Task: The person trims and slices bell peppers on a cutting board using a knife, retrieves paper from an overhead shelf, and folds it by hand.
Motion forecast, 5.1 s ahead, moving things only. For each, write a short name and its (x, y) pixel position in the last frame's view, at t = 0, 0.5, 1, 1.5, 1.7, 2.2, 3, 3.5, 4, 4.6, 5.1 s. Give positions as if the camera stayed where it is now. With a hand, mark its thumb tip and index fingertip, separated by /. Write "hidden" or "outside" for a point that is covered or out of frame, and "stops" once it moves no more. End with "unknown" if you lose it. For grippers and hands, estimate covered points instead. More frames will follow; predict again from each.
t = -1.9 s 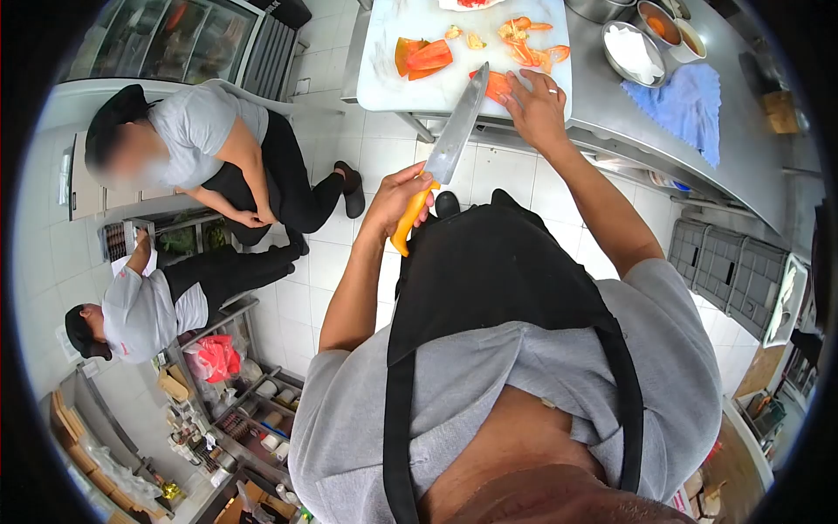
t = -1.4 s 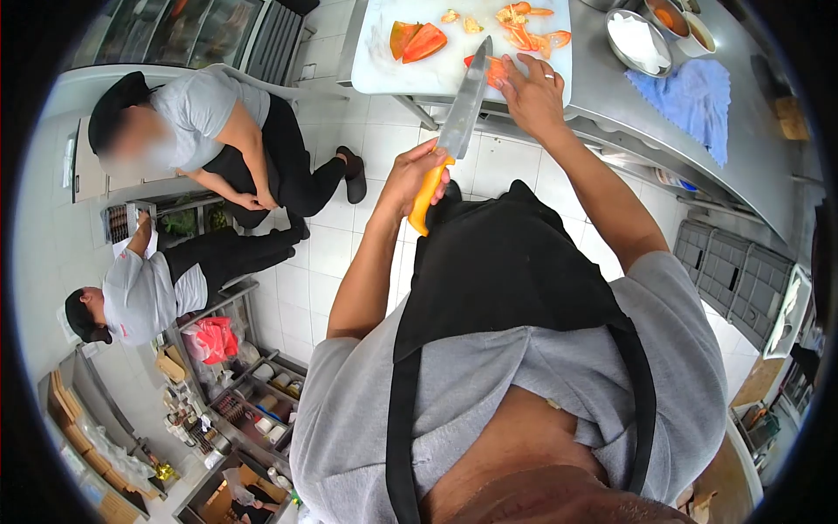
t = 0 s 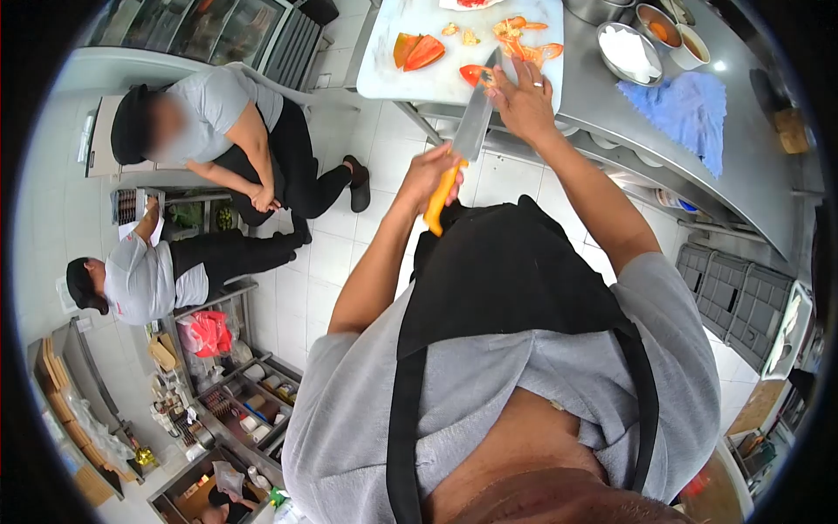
yellow-handled chef's knife: (467, 139) (463, 146) (393, 136) (323, 112) (319, 112) (337, 92) (415, 62) (445, 35) (458, 31) (461, 38) (470, 45)
steel mixing bowl: hidden hidden outside outside outside outside outside outside outside (629, 37) (519, 152)
flat red pepper piece: (475, 75) (476, 76) (478, 80) (403, 66) (388, 56) (386, 39) stops
pile of pepper trimmings: (524, 42) (524, 42) (524, 42) (524, 42) (524, 42) (524, 42) (524, 42) (524, 42) (524, 42) (524, 42) (498, 59)
left hand: (458, 156)/(462, 154) (455, 156)/(457, 145) (386, 157)/(392, 143) (315, 129)/(323, 117) (309, 129)/(318, 118) (323, 122)/(328, 104) (395, 105)/(396, 80) (419, 71)/(427, 49) (434, 51)/(450, 33) (430, 59)/(451, 44) (431, 59)/(455, 46)
right hand: (493, 94)/(497, 70) (501, 76)/(505, 55) (486, 84)/(495, 76) (414, 71)/(404, 41) (405, 60)/(395, 36) (407, 27)/(410, 11) (539, 33)/(561, 27) outside outside (666, 88)/(660, 89) (553, 173)/(553, 174)

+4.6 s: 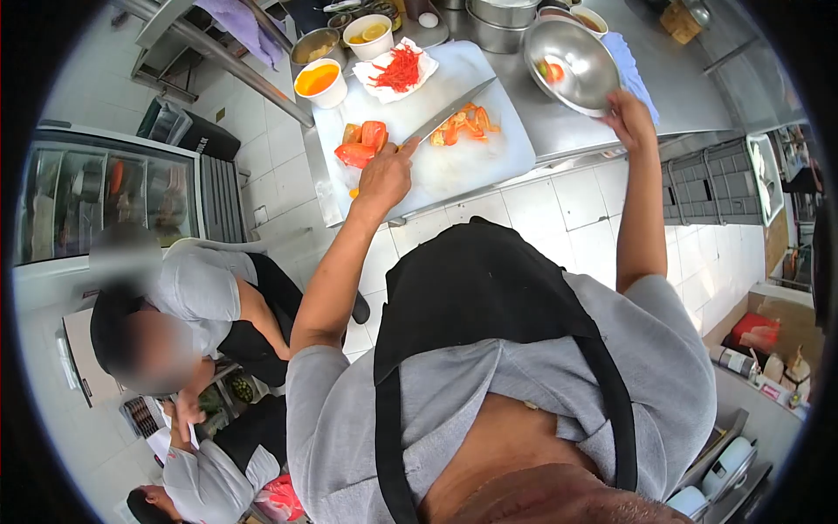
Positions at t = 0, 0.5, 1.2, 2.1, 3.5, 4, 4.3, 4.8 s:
yellow-handled chef's knife: (424, 131) (435, 134) (453, 152) (445, 149) (426, 182) (485, 187) (507, 217) (408, 177)
steel mixing bowl: (571, 65) (516, 209) (499, 199) (503, 202) (517, 197) (521, 195) (525, 198) (528, 199)
pile of pepper trimmings: (465, 126) (468, 139) (487, 162) (490, 169) (527, 185) (530, 178) (547, 196) (526, 198)
left hand: (406, 165)/(416, 140) (405, 164)/(421, 142) (413, 175)/(432, 157) (415, 192)/(425, 163) (430, 239)/(417, 211) (475, 240)/(471, 210) (492, 262)/(494, 232) (409, 226)/(397, 197)
right hand: (611, 94)/(606, 95) (548, 209)/(548, 210) (533, 191)/(535, 193) (537, 196)/(539, 199) (548, 182)/(546, 184) (553, 180)/(552, 182) (557, 180)/(557, 184) (561, 183)/(558, 183)

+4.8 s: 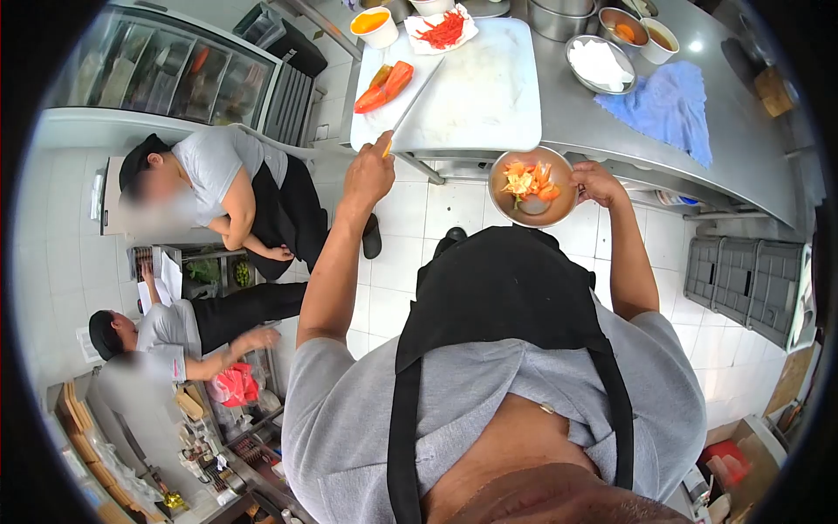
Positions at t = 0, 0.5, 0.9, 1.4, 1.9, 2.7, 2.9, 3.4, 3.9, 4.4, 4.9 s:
yellow-handled chef's knife: (403, 115) (448, 167) (456, 94) (400, 124) (462, 187) (479, 147) (505, 178) (438, 139) (447, 185) (434, 218) (405, 279)
steel mixing bowl: (533, 185) (538, 186) (540, 187) (544, 188) (544, 189) (548, 190) (563, 196) outside outside stops
blue cloth: (665, 107) (665, 107) (665, 107) (665, 107) (665, 107) (665, 107) (665, 107) (665, 107) (655, 103) (586, 145) (549, 169)
pile of pepper trimmings: (530, 182) (536, 182) (539, 183) (541, 183) (540, 183) (546, 184) (561, 192) outside outside outside outside
left hand: (390, 157)/(388, 130) (423, 191)/(434, 163) (436, 123)/(445, 99) (390, 170)/(384, 144) (447, 211)/(456, 182) (456, 183)/(465, 158) (476, 211)/(489, 181) (425, 194)/(416, 167) (472, 229)/(449, 211) (458, 261)/(432, 242) (427, 334)/(404, 316)
right hand: (568, 178)/(567, 179) (574, 181)/(572, 181) (577, 184)/(577, 186) (580, 186)/(579, 187) (578, 182)/(579, 185) (583, 188)/(583, 191) (598, 205)/(597, 206) outside (661, 44)/(673, 50) (595, 146)/(597, 127) (563, 136)/(543, 133)

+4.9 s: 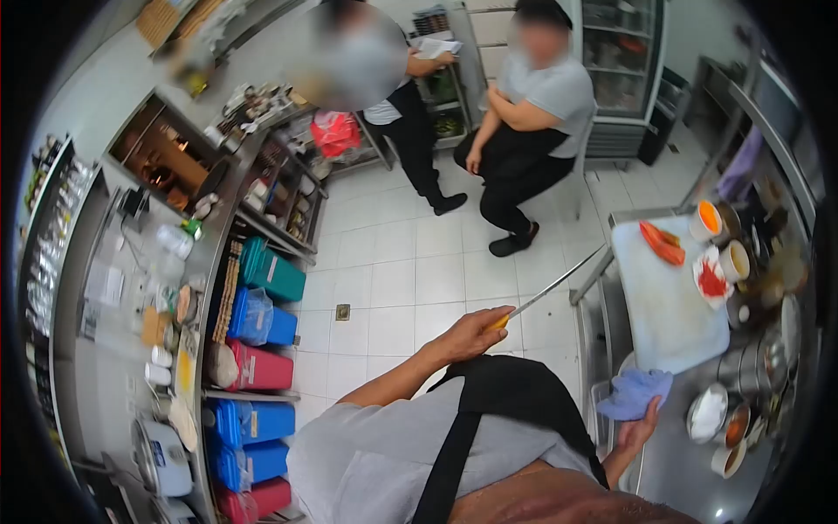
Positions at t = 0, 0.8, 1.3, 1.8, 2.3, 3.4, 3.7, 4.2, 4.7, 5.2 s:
yellow-handled chef's knife: (534, 300) (489, 293) (438, 312) (547, 235) (670, 315) (672, 317) (672, 317) (672, 317) (676, 313) (682, 306)
blue cloth: (634, 394) (514, 281) (680, 347) (602, 315) (666, 380) (684, 392) (673, 405) (704, 413) stops
flat red pepper piece: (669, 254) (669, 254) (669, 254) (669, 254) (669, 254) (669, 254) (669, 254) (654, 244) (663, 243) (663, 243)
red pepper piece: (651, 234) (651, 234) (651, 234) (651, 234) (651, 234) (683, 261) (694, 259) stops
left hand: (503, 331)/(512, 307) (457, 326)/(473, 307) (424, 331)/(428, 318) (533, 255)/(543, 239) (662, 292)/(675, 292) (685, 257)/(687, 253) (692, 240)/(695, 231) (652, 240)/(654, 235) (658, 304)/(670, 301) (776, 151)/(778, 148)
right hand: (658, 398)/(655, 382) (535, 258)/(534, 251) (695, 331)/(712, 340) (609, 320)/(604, 311) (676, 400)/(680, 390) (681, 402)/(693, 411) (677, 432)/(678, 434) (709, 403)/(717, 414) (681, 329)/(695, 330) (683, 331)/(691, 328)

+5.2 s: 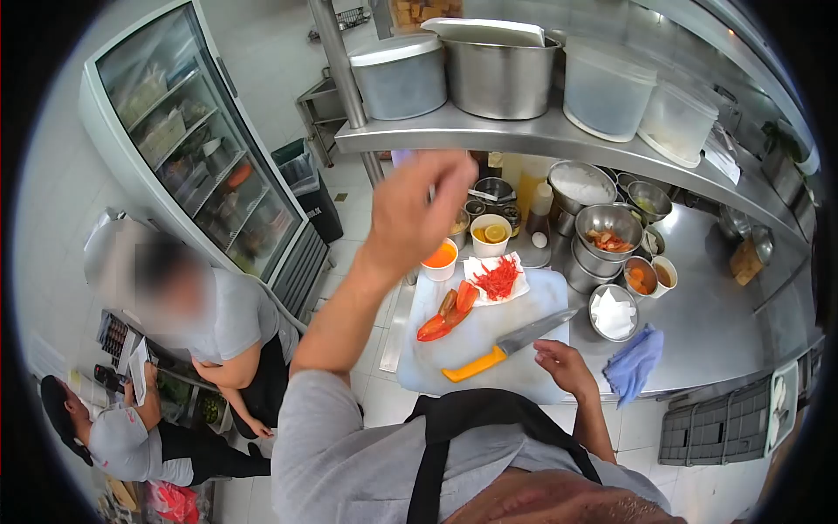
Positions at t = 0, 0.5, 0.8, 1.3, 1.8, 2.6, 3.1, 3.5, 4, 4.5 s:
yellow-handled chef's knife: (511, 345) (511, 345) (511, 345) (511, 345) (511, 345) (511, 345) (514, 344) (539, 325) (549, 318) (549, 318)
white paper napkin: (484, 28) (508, 25) (509, 24) (500, 22) (492, 23) (515, 201) (613, 378) (595, 368) (443, 367) (441, 395)
left hand: (465, 175)/(461, 162) (490, 26)/(491, 39) (488, 24)/(487, 36) (487, 20)/(489, 30) (458, 14)/(468, 29) (516, 273)/(506, 262) (485, 378)/(490, 358) (536, 367)/(529, 342) (442, 369)/(447, 361) (431, 398)/(436, 392)
right hand: (538, 359)/(537, 344) (531, 384)/(532, 371) (527, 385)/(527, 371) (524, 385)/(525, 374) (523, 385)/(525, 375) (567, 258)/(563, 204) (629, 375)/(623, 370) (612, 364)/(605, 360) (467, 327)/(464, 329) (440, 326)/(438, 322)

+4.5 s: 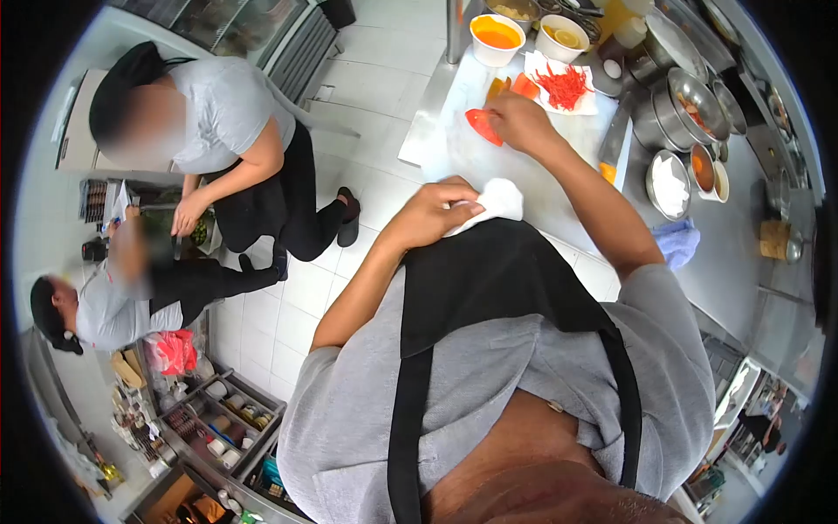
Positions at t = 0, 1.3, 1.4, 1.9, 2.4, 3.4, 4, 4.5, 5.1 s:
white paper napkin: (492, 204) (504, 119) (503, 131) (482, 139) (481, 156) (459, 150) (512, 206) (420, 150) (510, 178)
flat red pepper piece: (483, 124) (540, 199) (531, 202) (506, 160) (506, 184) (501, 181) (496, 178) (493, 175) (498, 158)
left hand: (475, 206)/(482, 199) (495, 112)/(497, 102) (498, 119)/(499, 107) (480, 131)/(483, 116) (496, 170)/(501, 164) (492, 171)/(500, 157) (519, 199)/(526, 172) (417, 145)/(412, 133) (502, 175)/(507, 163)
right hand: (491, 116)/(487, 112) (545, 195)/(546, 181) (537, 200)/(538, 183) (517, 160)/(524, 165) (513, 184)/(514, 179) (549, 153)/(546, 140) (522, 186)/(515, 202) (497, 179)/(506, 162) (505, 191)/(512, 165)

